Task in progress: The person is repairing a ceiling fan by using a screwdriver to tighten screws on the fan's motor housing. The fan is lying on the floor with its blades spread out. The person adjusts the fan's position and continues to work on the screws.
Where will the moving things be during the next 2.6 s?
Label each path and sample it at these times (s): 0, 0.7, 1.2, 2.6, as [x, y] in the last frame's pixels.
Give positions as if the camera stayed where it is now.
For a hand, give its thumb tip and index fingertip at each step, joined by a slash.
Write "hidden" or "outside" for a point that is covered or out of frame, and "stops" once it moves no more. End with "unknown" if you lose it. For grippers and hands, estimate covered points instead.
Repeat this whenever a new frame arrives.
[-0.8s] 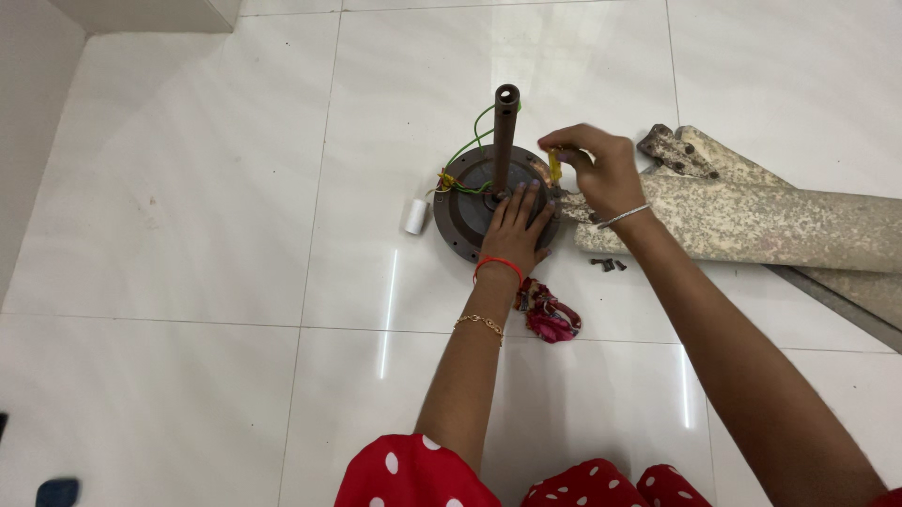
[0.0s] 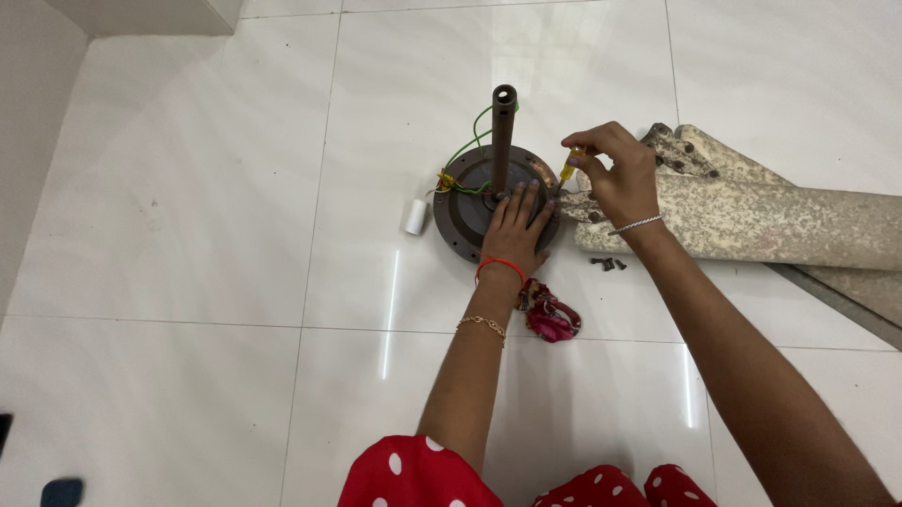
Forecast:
yellow-handled screwdriver: [567, 172] [565, 167] [567, 167] [580, 187]
left hand: [551, 254]/[554, 199] [583, 229]/[589, 196] [579, 234]/[593, 199] [530, 248]/[544, 221]
right hand: [572, 157]/[567, 145] [563, 156]/[561, 139] [580, 146]/[557, 137] [590, 175]/[589, 154]

